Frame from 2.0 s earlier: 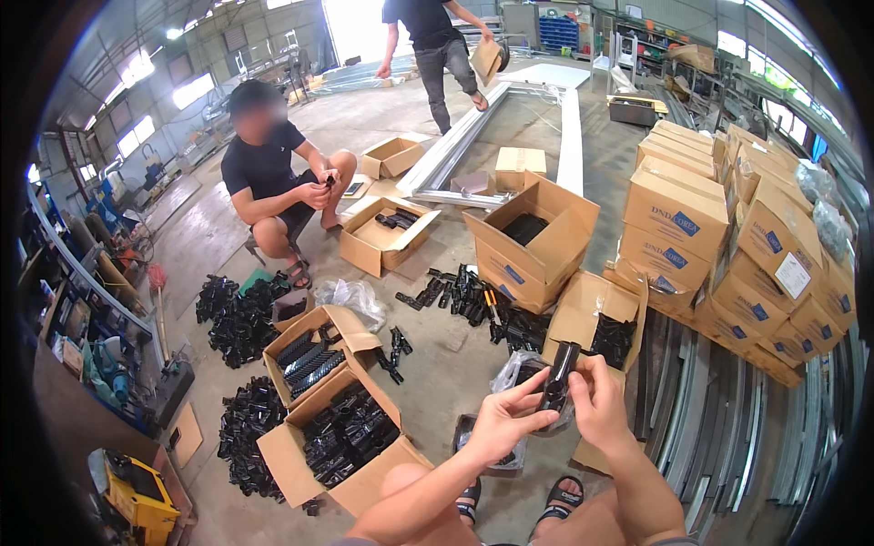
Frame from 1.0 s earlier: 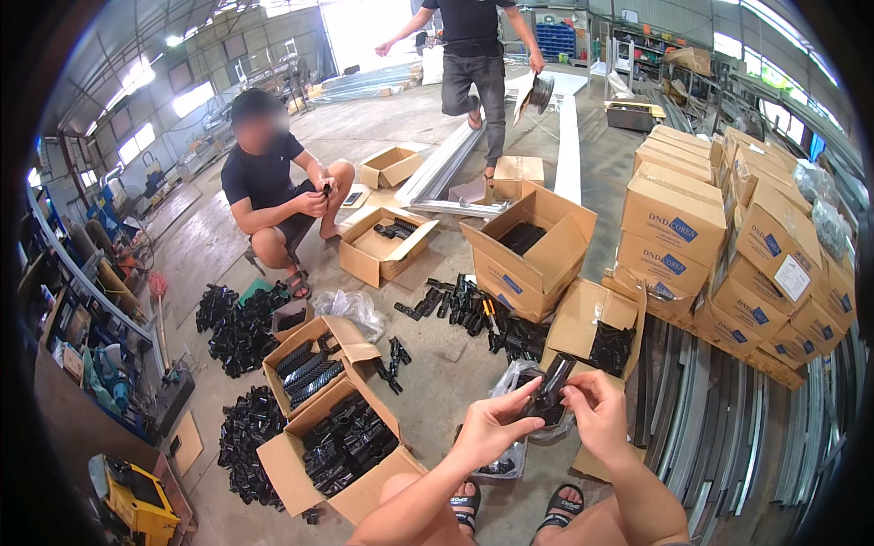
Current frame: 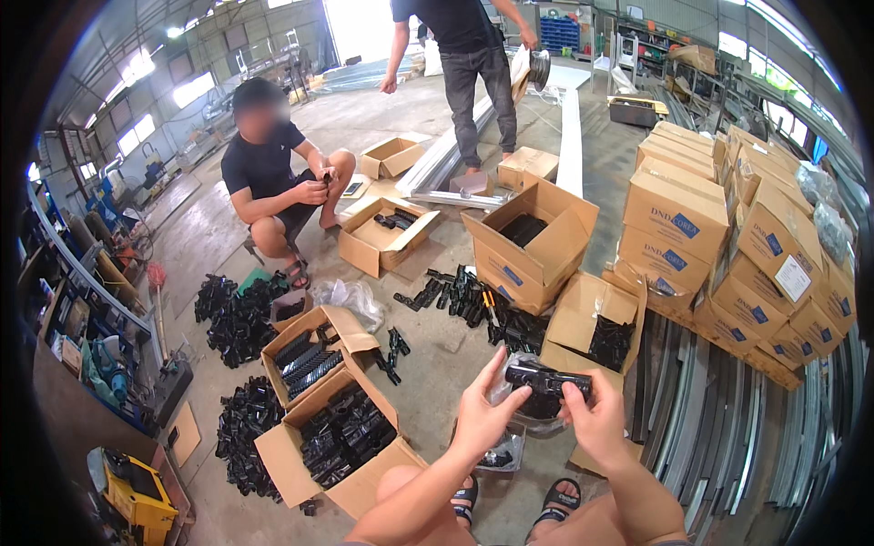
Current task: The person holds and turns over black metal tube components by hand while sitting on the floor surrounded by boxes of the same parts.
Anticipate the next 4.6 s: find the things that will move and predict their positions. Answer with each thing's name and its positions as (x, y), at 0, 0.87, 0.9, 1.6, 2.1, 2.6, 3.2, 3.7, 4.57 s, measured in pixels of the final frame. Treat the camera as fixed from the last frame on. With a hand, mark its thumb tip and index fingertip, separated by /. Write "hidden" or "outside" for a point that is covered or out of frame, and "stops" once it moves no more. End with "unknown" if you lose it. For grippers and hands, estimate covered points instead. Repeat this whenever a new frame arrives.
black metal tube joint: (548, 381) (544, 403) (544, 403) (540, 402) (493, 370) (512, 377) (529, 373) (528, 398) (523, 393)
left hand: (526, 384)/(510, 354) (533, 431)/(538, 402) (534, 431)/(538, 402) (538, 438)/(533, 403) (486, 395)/(482, 363) (496, 403)/(495, 370) (514, 402)/(517, 367) (512, 414)/(521, 388) (515, 422)/(522, 387)
right hand: (563, 389)/(562, 384) (548, 404)/(550, 377) (549, 405)/(551, 379) (548, 397)/(548, 376) (557, 399)/(560, 394) (536, 413)/(532, 401) (548, 392)/(544, 378) (543, 391)/(544, 382) (549, 393)/(551, 380)

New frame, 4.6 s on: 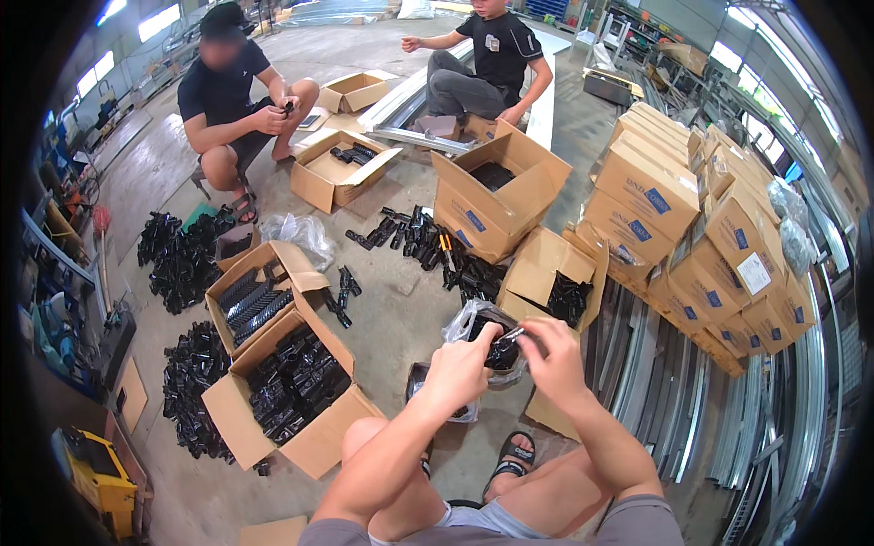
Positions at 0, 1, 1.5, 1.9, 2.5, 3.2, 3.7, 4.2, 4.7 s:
black metal tube joint: (494, 341) (522, 336) (525, 339) (523, 327) (503, 307) (496, 301) (524, 325) (528, 329) (530, 332)
left hand: (486, 371)/(494, 335) (512, 368)/(517, 322) (518, 375)/(522, 327) (516, 360)/(513, 311) (503, 338)/(494, 293) (499, 329)/(484, 285) (523, 358)/(515, 309) (526, 361)/(517, 314) (526, 364)/(521, 314)
right hand: (523, 342)/(525, 330) (550, 322)/(545, 307) (551, 321)/(544, 310) (541, 305)/(528, 308) (448, 401)/(447, 398) (524, 318)/(524, 309) (546, 326)/(547, 314) (548, 329)/(550, 320) (550, 327)/(550, 327)

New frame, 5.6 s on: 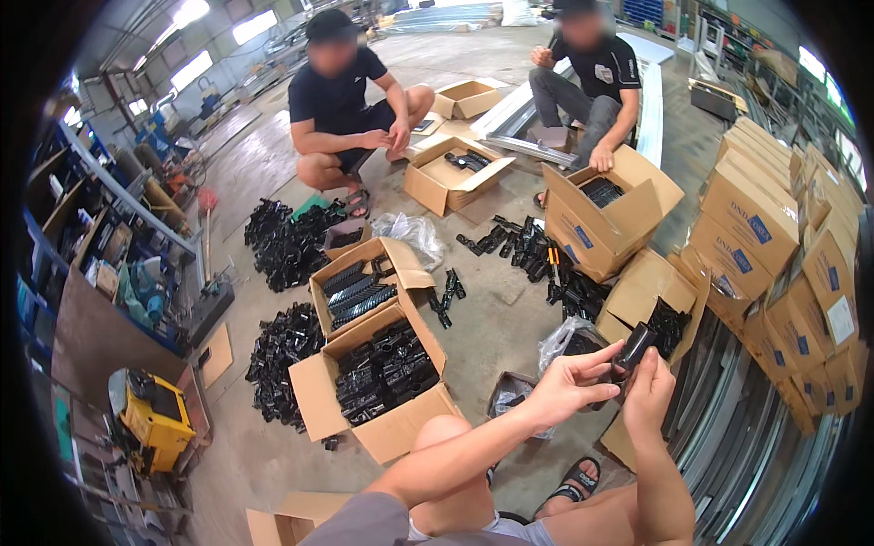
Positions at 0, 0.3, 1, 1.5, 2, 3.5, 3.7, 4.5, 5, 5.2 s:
black metal tube joint: (630, 355) (626, 345) (389, 348) hidden hidden hidden hidden hidden hidden hidden
black metal tube joint: (441, 313) (441, 313) (441, 313) (441, 313) (441, 313) (445, 301) (442, 302) (598, 304) (620, 364) (630, 369)
left hand: (615, 391)/(623, 342) (591, 373)/(621, 335) (391, 359)/(395, 335) (384, 341)/(376, 351) (379, 327)/(383, 337) (451, 307)/(446, 301) (448, 307)/(446, 307) (590, 324)/(585, 311) (612, 353)/(613, 342) (617, 376)/(618, 361)
right hand: (650, 348)/(636, 373) (668, 345)/(657, 380) (657, 351)/(644, 380) (642, 348)/(630, 378) (633, 350)/(621, 376) (581, 389)/(584, 391) (580, 390)/(582, 390) (596, 299)/(586, 309) (647, 336)/(627, 344) (644, 345)/(625, 352)

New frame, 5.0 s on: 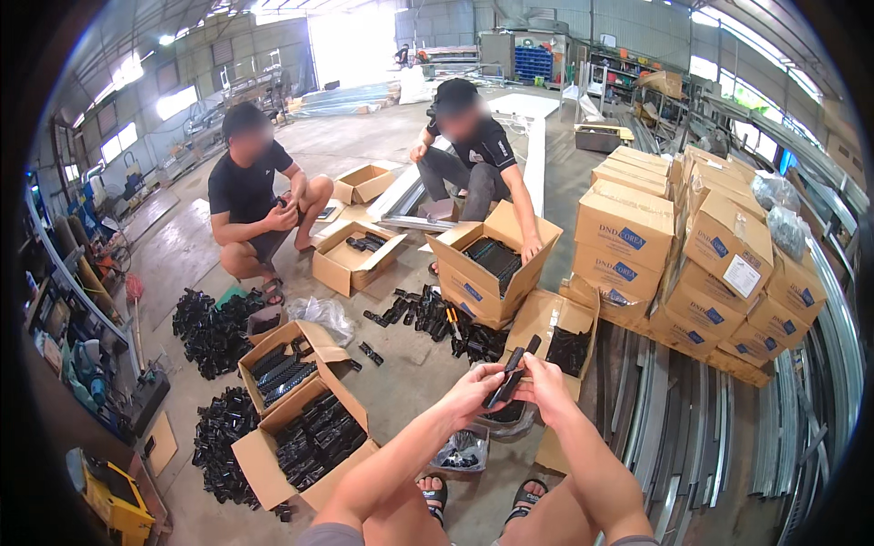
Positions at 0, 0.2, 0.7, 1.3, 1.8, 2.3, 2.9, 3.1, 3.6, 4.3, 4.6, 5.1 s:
black metal tube joint: (505, 379) (514, 381) (516, 381) (513, 381) (515, 385) (510, 389) (499, 385) (491, 381) (471, 357) (479, 361) (475, 359) (481, 366)
left hand: (502, 376)/(503, 369) (511, 393)/(513, 383) (512, 407)/(512, 381) (511, 408)/(505, 378) (513, 417)/(510, 382) (511, 422)/(509, 396) (505, 422)/(504, 389) (495, 417)/(493, 382) (477, 390)/(478, 354) (482, 392)/(489, 359) (481, 389)/(484, 356) (476, 395)/(485, 362)
right hand: (529, 354)/(514, 366) (528, 361)/(514, 373) (520, 384)/(525, 379) (512, 389)/(512, 382) (521, 378)/(517, 377) (519, 381)/(516, 378) (511, 380)/(509, 377) (518, 363)/(508, 368) (496, 421)/(499, 421) (504, 422)/(508, 421) (503, 401)/(504, 399) (523, 362)/(524, 352)

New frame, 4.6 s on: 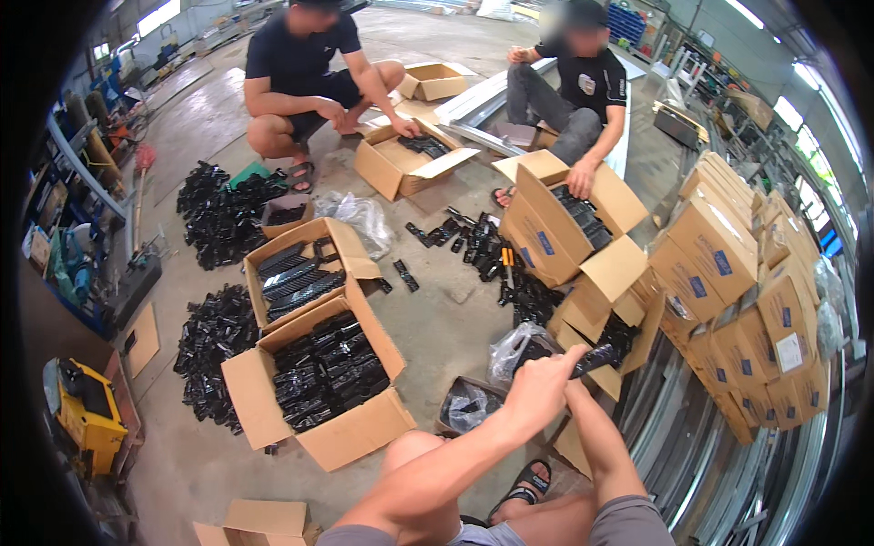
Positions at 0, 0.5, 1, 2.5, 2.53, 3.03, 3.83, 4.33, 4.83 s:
black metal tube joint: (590, 360) (582, 366) (570, 386) (592, 345) (583, 341) (590, 344) (605, 370) stops
small black bolt: hidden (610, 360) (578, 380) hidden hidden hidden hidden hidden hidden
left hand: (563, 381)/(581, 346) (553, 384)/(576, 351) (548, 398)/(567, 373) (590, 378)/(587, 330) (586, 377)/(583, 329) (579, 374)/(576, 327) (596, 401)/(594, 351) (601, 407)/(605, 358) (597, 407)/(603, 356)
right hand: (544, 374)/(544, 370) (618, 366)/(622, 356) (585, 388)/(586, 381) (481, 429)/(484, 423) (478, 428)/(480, 423) (491, 415)/(493, 411) (635, 371)/(635, 359) (626, 381)/(631, 373) (623, 383)/(627, 373)

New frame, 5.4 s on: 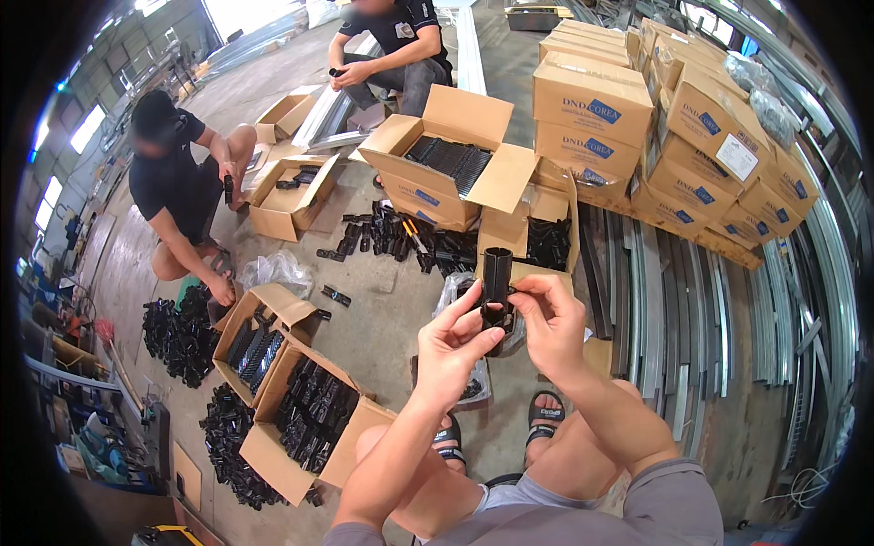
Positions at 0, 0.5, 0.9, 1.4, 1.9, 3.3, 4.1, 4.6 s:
black metal tube joint: (496, 289) (496, 290) (501, 293) (499, 292) (502, 292) (493, 279) (522, 299) (481, 299)
left hand: (498, 336)/(478, 282) (499, 336)/(479, 284) (501, 338)/(481, 285) (499, 341)/(481, 285) (500, 341)/(483, 285) (497, 311)/(478, 263) (498, 331)/(519, 300) (492, 289)/(502, 290)
right hand: (515, 293)/(519, 284) (516, 293)/(522, 285) (519, 290)/(524, 287) (522, 295)/(527, 303) (521, 297)/(525, 297) outside (540, 288)/(537, 281) (505, 334)/(503, 315)

